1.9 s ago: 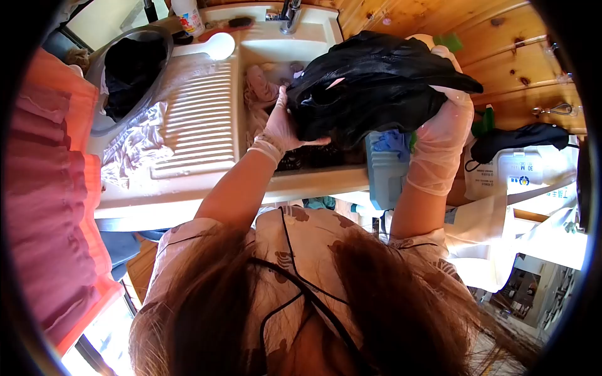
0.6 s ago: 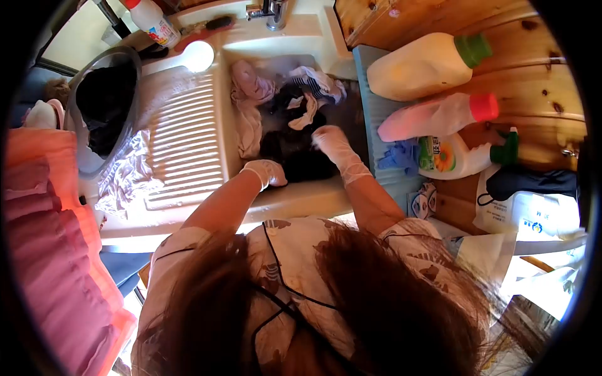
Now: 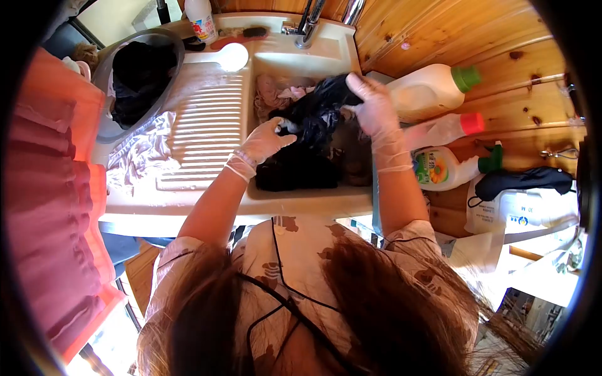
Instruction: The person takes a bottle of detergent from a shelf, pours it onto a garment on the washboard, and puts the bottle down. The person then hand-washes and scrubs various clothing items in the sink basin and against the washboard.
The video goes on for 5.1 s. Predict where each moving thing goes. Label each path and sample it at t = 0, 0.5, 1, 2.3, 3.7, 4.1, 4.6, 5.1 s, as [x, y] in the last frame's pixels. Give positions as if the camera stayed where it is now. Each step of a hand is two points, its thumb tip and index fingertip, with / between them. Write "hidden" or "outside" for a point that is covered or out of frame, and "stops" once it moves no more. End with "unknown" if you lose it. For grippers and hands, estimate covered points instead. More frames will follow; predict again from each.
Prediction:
black underwear: [315, 111] [357, 89] [310, 167] [316, 172] [297, 163] stops
bar of soap: hidden hidden hidden hidden hidden hidden [310, 84] [269, 90]
bunch of reddish and striped clothes: [328, 101] [328, 101] [328, 101] [328, 101] hidden [308, 126] [295, 106] [290, 109]
left hand: [294, 138]/[279, 117] [298, 104]/[307, 92] [276, 185]/[277, 181] [304, 176]/[300, 162] [283, 138]/[271, 127] [278, 117]/[260, 126] [274, 94]/[288, 94] [281, 127]/[268, 122]
right hand: [350, 78]/[342, 76] [413, 85]/[424, 60] [342, 151]/[349, 148] [330, 145]/[335, 143] [294, 108]/[294, 101] [315, 112]/[320, 120] [302, 94]/[307, 89] [302, 102]/[305, 86]

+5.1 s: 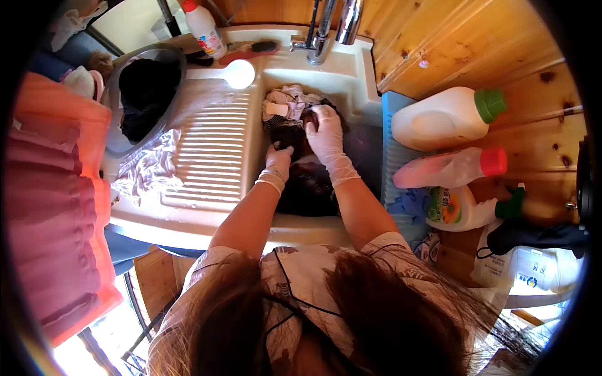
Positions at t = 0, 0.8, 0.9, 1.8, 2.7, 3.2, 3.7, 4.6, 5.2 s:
black underwear: [301, 188] [291, 156] [293, 158] [333, 134] [273, 184] [290, 193] [294, 217] [278, 167] [262, 201]
bunch of reddish and striped clothes: [299, 130] [318, 134] stops
left hand: [291, 148]/[279, 141] [296, 178]/[284, 160] [295, 177]/[287, 166] [286, 135]/[293, 126] [265, 167]/[271, 150] [265, 148]/[273, 132] [297, 191]/[321, 136] [245, 124]/[245, 118] [289, 174]/[289, 151]
right hand: [310, 124]/[314, 107] [299, 164]/[301, 153] [302, 161]/[306, 151] [394, 79]/[398, 92] [332, 154]/[340, 162] [334, 212]/[338, 211] [315, 192]/[317, 194] [287, 215]/[292, 203] [265, 147]/[265, 140]

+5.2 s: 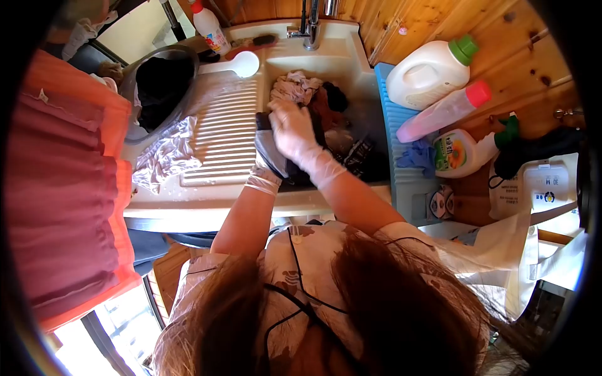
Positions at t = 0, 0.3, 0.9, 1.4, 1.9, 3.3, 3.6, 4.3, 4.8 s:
black underwear: [280, 150] [283, 140] [285, 130] [288, 129] [289, 136] [295, 120] [303, 135] [232, 126] [234, 130]
bar of soap: hidden hidden hidden hidden [302, 143] [307, 131] [316, 134] [222, 159] [225, 155]
left hand: [301, 130]/[299, 113] [288, 121]/[292, 118] [274, 115]/[297, 110] [263, 116]/[292, 108] [270, 118]/[298, 111] [291, 117]/[299, 124] [298, 92]/[302, 105] [227, 185]/[218, 190] [218, 184]/[212, 188]
right hand: [277, 115]/[276, 111] [276, 127]/[276, 118] [285, 116]/[283, 109] [306, 113]/[303, 103] [299, 106]/[299, 109] [299, 125]/[302, 128] [322, 110]/[315, 118] [226, 152]/[222, 148] [334, 92]/[341, 93]

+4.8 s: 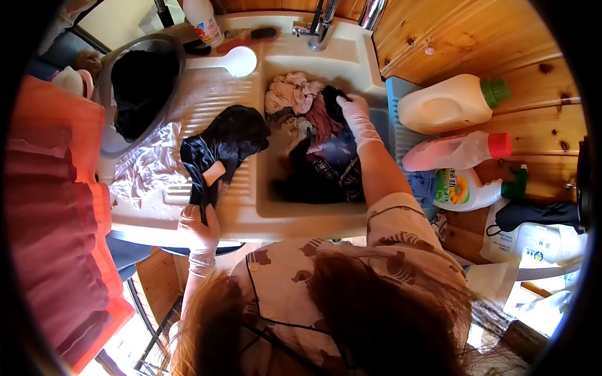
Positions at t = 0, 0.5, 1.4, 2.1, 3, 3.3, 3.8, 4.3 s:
black underwear: [224, 143] [219, 147] [211, 149] [215, 162] [207, 174] [215, 171] [220, 179] [217, 174]
small black cloth: [334, 100] [369, 71] hidden hidden hidden hidden hidden hidden
left hand: [207, 206]/[199, 210] [206, 206]/[197, 208] [215, 209]/[207, 212] [217, 210]/[211, 218] [216, 212]/[210, 218] [219, 211]/[210, 217] [221, 211]/[212, 217] [212, 211]/[204, 211]
right hand: [337, 101]/[343, 101] [400, 68]/[401, 60] [200, 180]/[205, 163] [215, 114]/[226, 118] [202, 154]/[210, 153] [213, 125]/[219, 125] [212, 176]/[210, 158] [231, 176]/[228, 160]

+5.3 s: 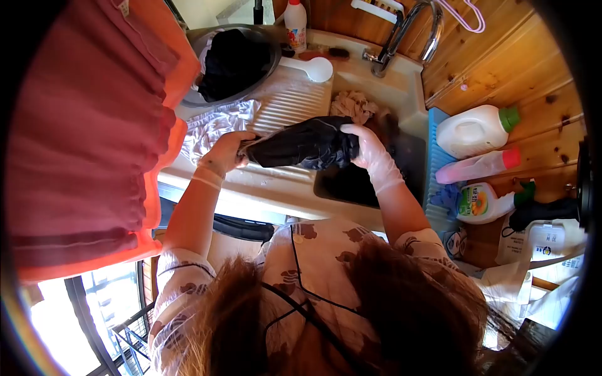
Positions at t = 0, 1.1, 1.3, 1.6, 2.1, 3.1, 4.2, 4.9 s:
black underwear: [303, 144] [292, 125] [290, 126] [287, 129] [286, 158] [297, 106] [292, 153] [294, 126]
left hand: [250, 139]/[257, 134] [287, 127]/[283, 124] [286, 133]/[282, 121] [276, 135]/[284, 117] [269, 160]/[269, 150] [293, 118]/[294, 118] [287, 132]/[287, 128] [285, 127]/[289, 121]
right hand: [339, 128]/[327, 123] [291, 128]/[294, 118] [291, 129]/[293, 119] [291, 129]/[294, 120] [284, 176]/[276, 154] [297, 121]/[300, 115] [297, 142]/[300, 132] [298, 138]/[297, 122]

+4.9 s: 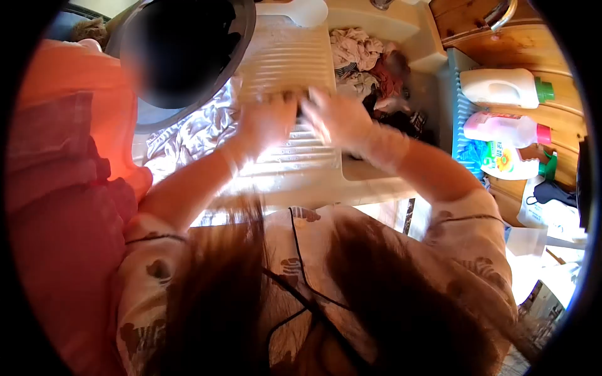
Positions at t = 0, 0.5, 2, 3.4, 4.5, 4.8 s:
black underwear: [299, 102] [301, 130] [377, 116] [394, 98] [292, 151] [293, 135]
left hand: [288, 105]/[289, 95] [286, 108]/[282, 103] [260, 98]/[275, 78] [328, 117]/[305, 88] [259, 207]/[254, 183] [242, 157]/[255, 117]
right hand: [310, 117]/[302, 95] [309, 121]/[300, 101] [470, 90]/[454, 71] [485, 36]/[446, 3] [333, 187]/[331, 158] [344, 134]/[347, 116]

